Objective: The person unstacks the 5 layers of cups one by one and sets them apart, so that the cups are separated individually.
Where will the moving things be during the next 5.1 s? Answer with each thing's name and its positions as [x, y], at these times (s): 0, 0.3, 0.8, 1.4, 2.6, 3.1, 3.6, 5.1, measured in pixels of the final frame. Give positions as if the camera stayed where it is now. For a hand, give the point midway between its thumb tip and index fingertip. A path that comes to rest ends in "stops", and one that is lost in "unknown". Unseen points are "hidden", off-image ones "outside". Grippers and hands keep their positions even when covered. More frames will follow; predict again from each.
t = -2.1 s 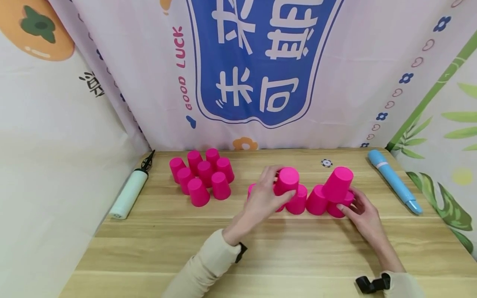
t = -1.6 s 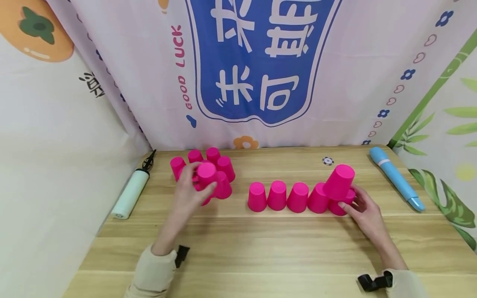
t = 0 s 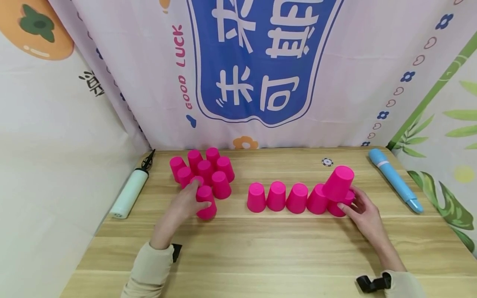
pink plastic cup: [338, 183] [338, 183] [338, 183] [338, 183] [341, 179] [318, 172] [229, 165] [171, 194]
left hand: [199, 192] [200, 196] [200, 192] [263, 183] [337, 172] [315, 168] [223, 157] [164, 186]

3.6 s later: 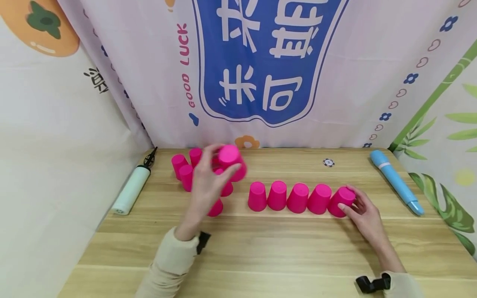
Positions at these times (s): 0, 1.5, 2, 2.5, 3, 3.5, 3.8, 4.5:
pink plastic cup: [232, 162] [174, 190] [168, 185] stops
pink plastic cup: [257, 196] [257, 196] [257, 196] [257, 196] [258, 198] [246, 193] [223, 185] [197, 186]
left hand: [226, 155] [166, 184] [166, 170] [242, 184] [256, 192] [241, 185] [218, 177] [192, 176]

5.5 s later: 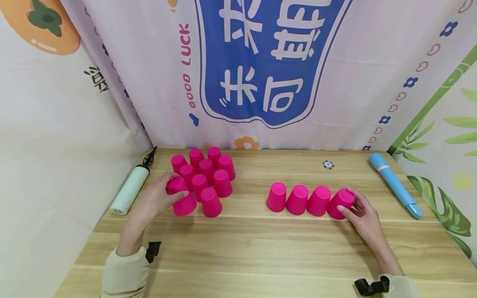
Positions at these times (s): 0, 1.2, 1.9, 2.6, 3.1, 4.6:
pink plastic cup: [180, 196] [190, 204] [189, 200] [188, 198] [188, 198] [180, 199]
left hand: [178, 184] [184, 196] [183, 195] [181, 190] [181, 190] [232, 191]

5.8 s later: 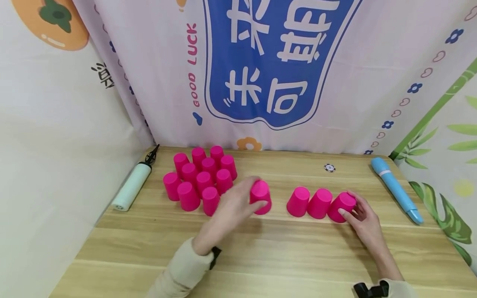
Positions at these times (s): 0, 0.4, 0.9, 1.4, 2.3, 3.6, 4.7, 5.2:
pink plastic cup: [260, 197] [182, 183] [181, 201] [190, 209] [195, 213] stops
left hand: [256, 192] [184, 180] [176, 194] [185, 203] [190, 207] [190, 199] [284, 196] [294, 195]

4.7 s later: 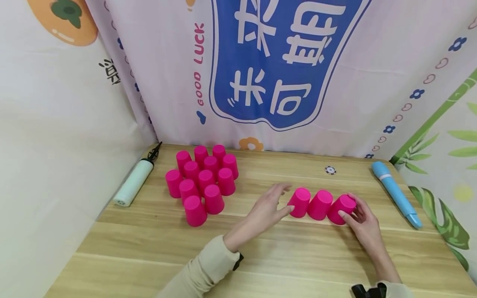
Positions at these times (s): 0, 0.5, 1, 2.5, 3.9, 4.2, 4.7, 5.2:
pink plastic cup: [299, 203] [301, 202] [300, 206] [158, 182] [171, 203] stops
left hand: [286, 196] [296, 196] [295, 201] [155, 176] [166, 195] stops

